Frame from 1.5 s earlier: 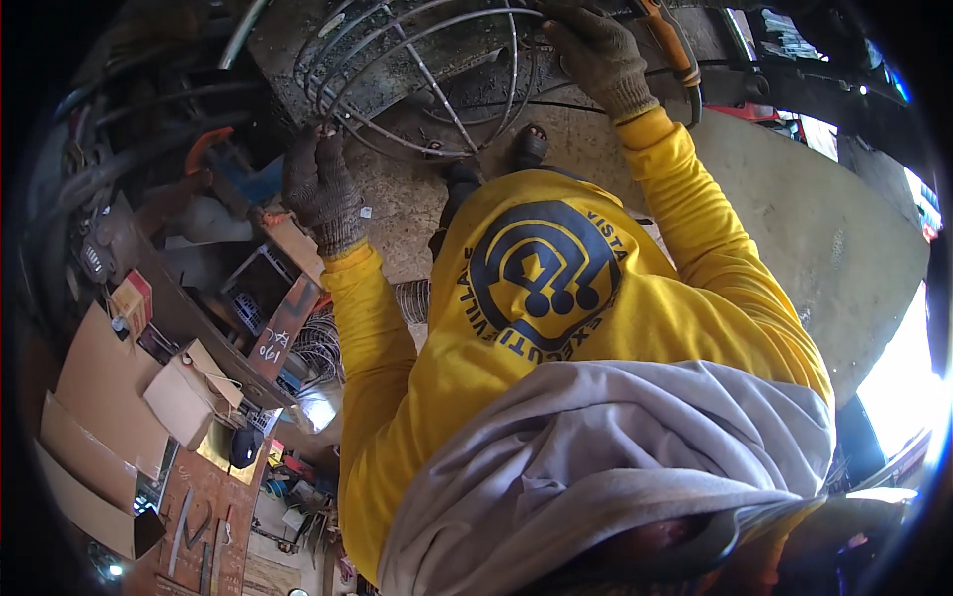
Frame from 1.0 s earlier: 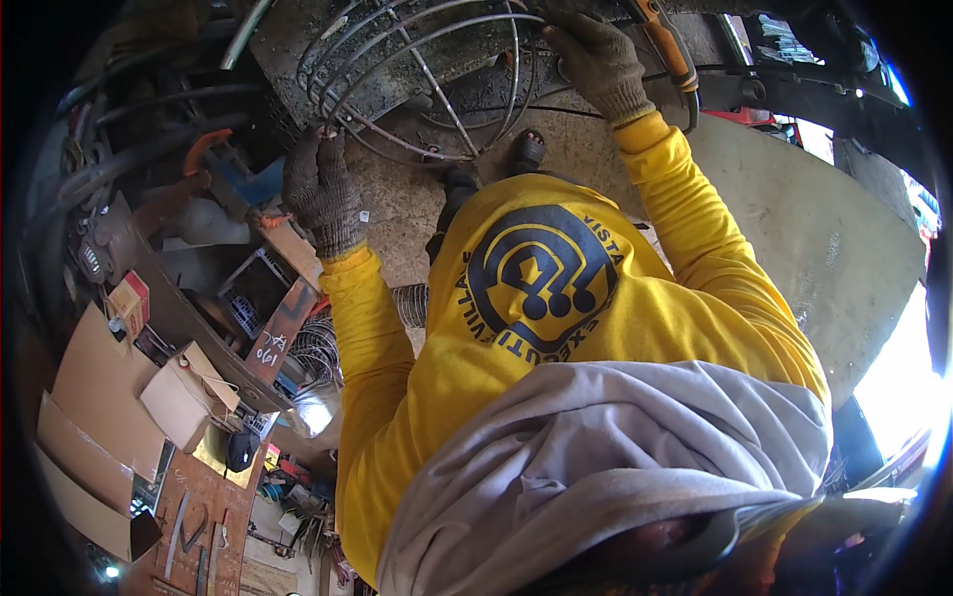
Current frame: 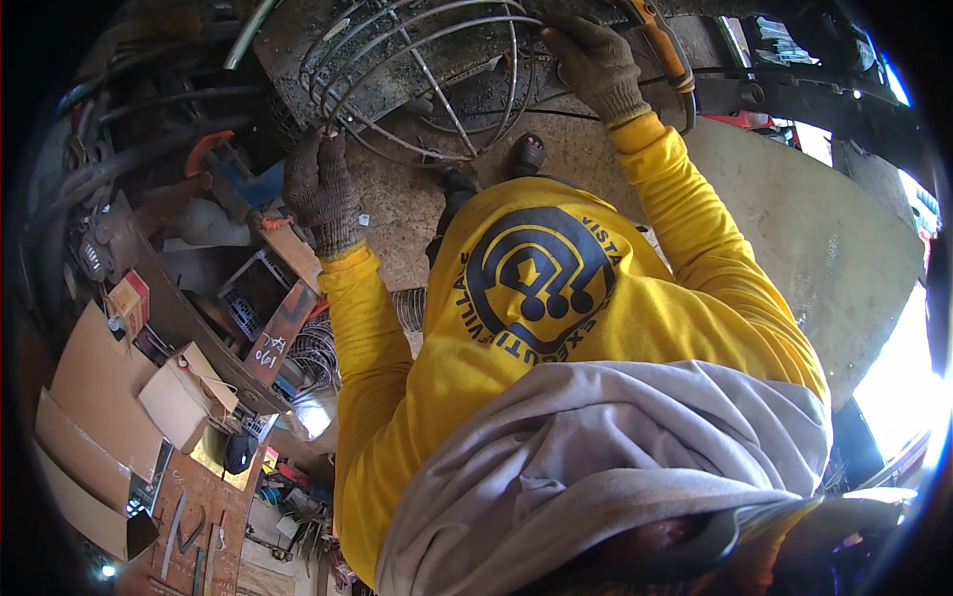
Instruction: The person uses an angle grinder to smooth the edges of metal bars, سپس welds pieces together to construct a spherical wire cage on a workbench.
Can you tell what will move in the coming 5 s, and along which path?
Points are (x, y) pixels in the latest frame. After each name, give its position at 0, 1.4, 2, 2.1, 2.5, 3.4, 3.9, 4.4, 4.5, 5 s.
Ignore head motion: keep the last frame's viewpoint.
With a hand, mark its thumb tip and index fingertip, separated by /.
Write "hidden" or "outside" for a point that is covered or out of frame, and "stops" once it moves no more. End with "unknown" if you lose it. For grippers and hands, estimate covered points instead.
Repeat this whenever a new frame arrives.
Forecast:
welding electrode holder: hidden (814, 83) (802, 77) (803, 78) (824, 89) (865, 117) (782, 30) (634, 11) (632, 13) (608, 14)
right hand: (550, 40)/(546, 23) (796, 76)/(814, 80) (826, 66)/(825, 64) (827, 67)/(827, 66) (826, 88)/(830, 103) (853, 92)/(860, 92) (782, 88)/(785, 32) (668, 85)/(668, 6) (668, 86)/(663, 7) (650, 90)/(641, 10)

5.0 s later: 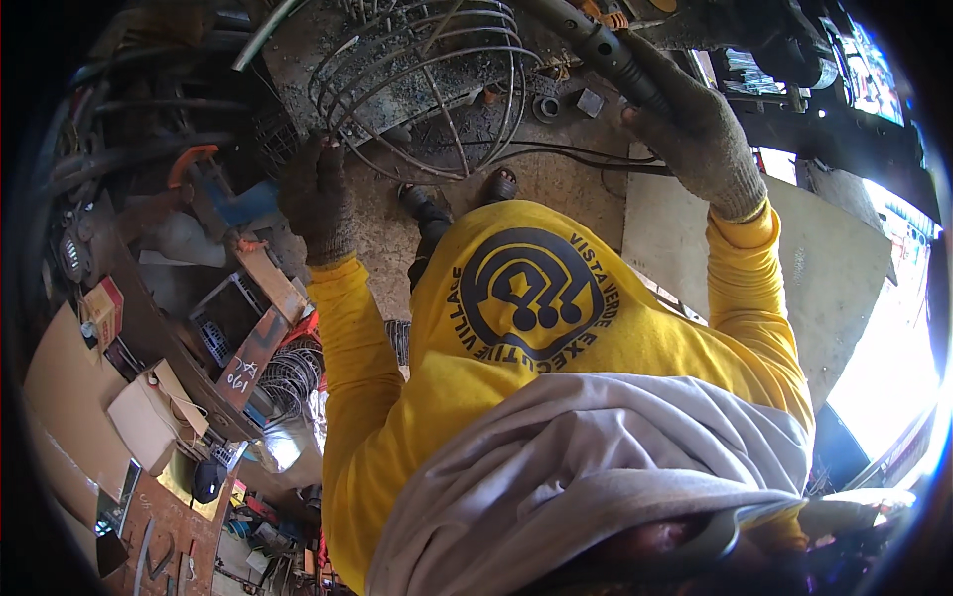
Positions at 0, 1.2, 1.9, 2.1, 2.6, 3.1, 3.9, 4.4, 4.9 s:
round wire cage: (420, 83) (422, 84) (426, 80) (426, 80) (424, 82) (423, 83) (402, 90) (407, 88) (410, 87)
welding electrode holder: (599, 48) (599, 48) (621, 38) (622, 41) (604, 42) (603, 47) (590, 47) (582, 48) (590, 43)
left hand: (334, 146)/(320, 132) (335, 147)/(320, 135) (334, 145)/(327, 133) (338, 143)/(334, 131) (330, 143)/(324, 128) (331, 146)/(322, 131) (321, 152)/(311, 140) stops
right hand: (632, 116)/(627, 45) (631, 108)/(620, 38) (640, 97)/(622, 43) (643, 96)/(630, 30) (634, 94)/(623, 36) (636, 96)/(631, 84) (614, 91)/(587, 43) (619, 100)/(620, 78) (622, 100)/(611, 60)

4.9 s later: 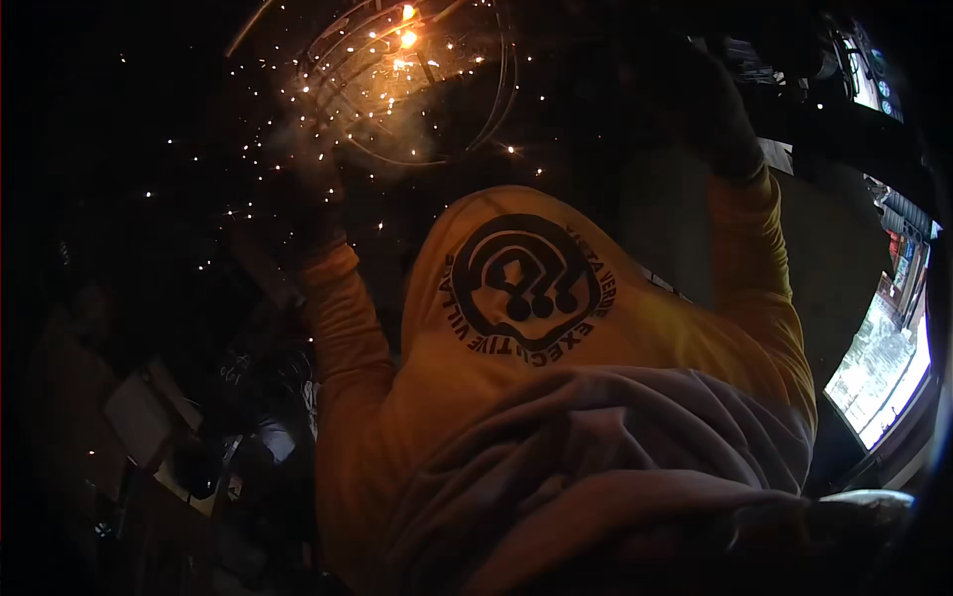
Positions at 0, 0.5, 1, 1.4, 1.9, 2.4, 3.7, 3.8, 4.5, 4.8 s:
round wire cage: (411, 72) (411, 69) (411, 70) (410, 71) (406, 69) (409, 64) (394, 68) (393, 65) (401, 70) (406, 71)
welding electrode holder: (596, 31) (604, 27) (599, 35) (586, 27) (678, 37) (751, 57) (782, 85) (787, 91) hidden hidden
right hand: (627, 87)/(617, 48) (624, 82)/(612, 30) (624, 89)/(604, 29) (616, 87)/(604, 22) (638, 80)/(642, 7) (716, 86)/(723, 50) (792, 71)/(804, 90) (792, 74)/(806, 99) (523, 50)/(500, 62) (520, 41)/(497, 58)

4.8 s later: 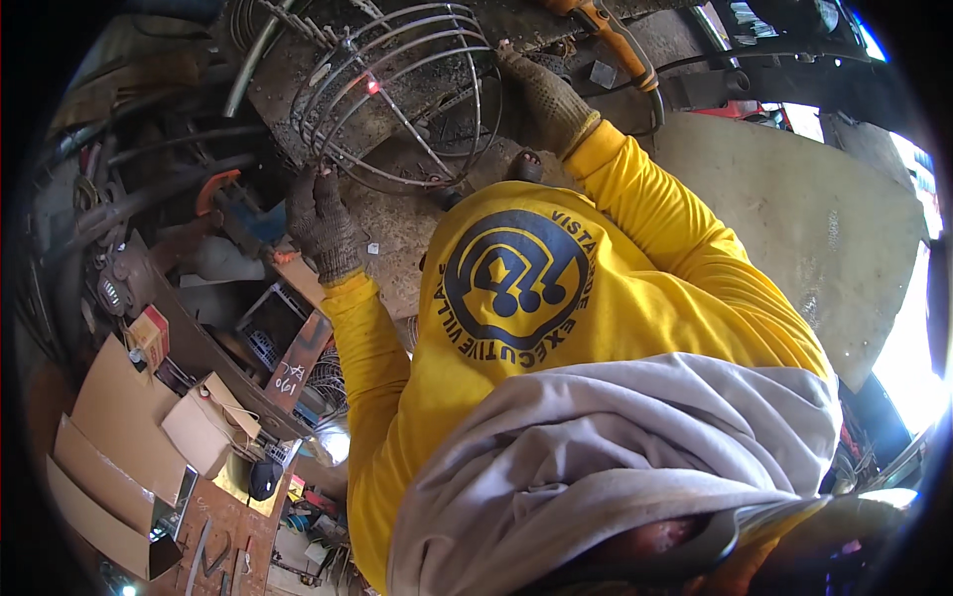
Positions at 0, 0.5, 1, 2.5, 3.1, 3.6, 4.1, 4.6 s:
orange angle grinder: (603, 30) (603, 30) (603, 30) (603, 30) (603, 30) outside outside outside
left hand: (325, 171)/(315, 163) (329, 170)/(321, 164) (339, 165)/(327, 158) (335, 160)/(327, 151) (332, 210)/(308, 203) (352, 253)/(345, 251) (239, 126)/(230, 116) (285, 34)/(288, 16)
right hand: (500, 47)/(481, 68) (496, 43)/(488, 61) (515, 40)/(479, 48) (509, 32)/(466, 50) (561, 61)/(576, 14) (590, 47)/(593, 11) (565, 17)/(559, 5) (560, 28)/(565, 4)

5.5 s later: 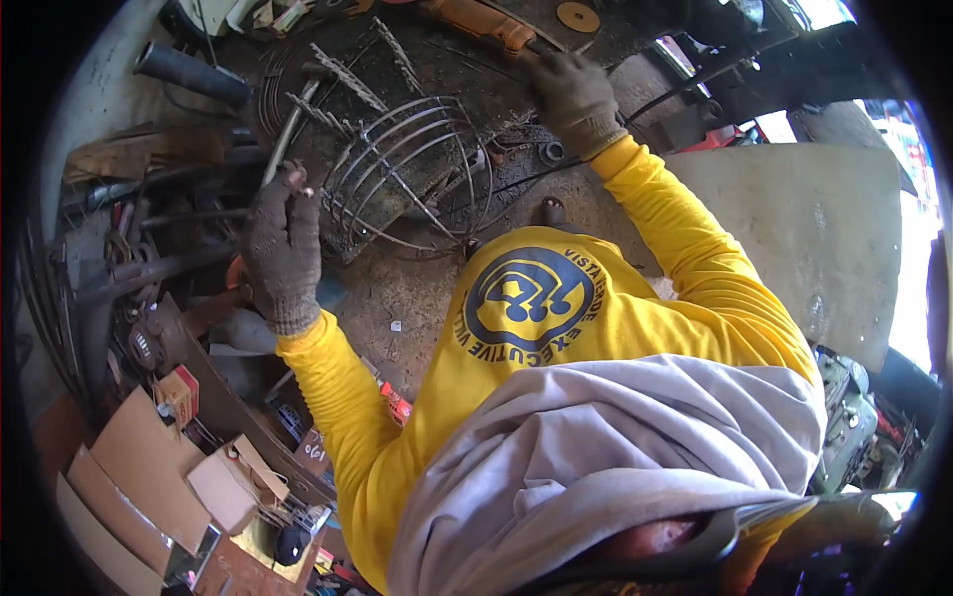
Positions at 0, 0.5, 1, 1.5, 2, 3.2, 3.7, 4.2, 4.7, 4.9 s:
orange angle grinder: (488, 24) (552, 68) stops
short metal rod: hidden hidden (542, 167) (403, 187) (425, 214) (439, 161) (425, 172) (424, 173) (417, 179) (424, 170)
left hand: (305, 192)/(295, 174) (450, 239)/(437, 228) (532, 198)/(518, 180) (461, 239)/(458, 231) (449, 293)/(425, 256) (470, 229)/(446, 193) (457, 246)/(433, 209) (452, 243)/(431, 216) (444, 253)/(421, 228) (449, 238)/(428, 218)
right hand: (536, 82)/(526, 54) (499, 94)/(493, 85) (525, 102)/(516, 81) (509, 192)/(504, 163) (470, 154)/(461, 136) (475, 156)/(467, 145) (472, 156)/(467, 145) (505, 179)/(496, 168) (482, 196)/(478, 211) (481, 196)/(481, 212)

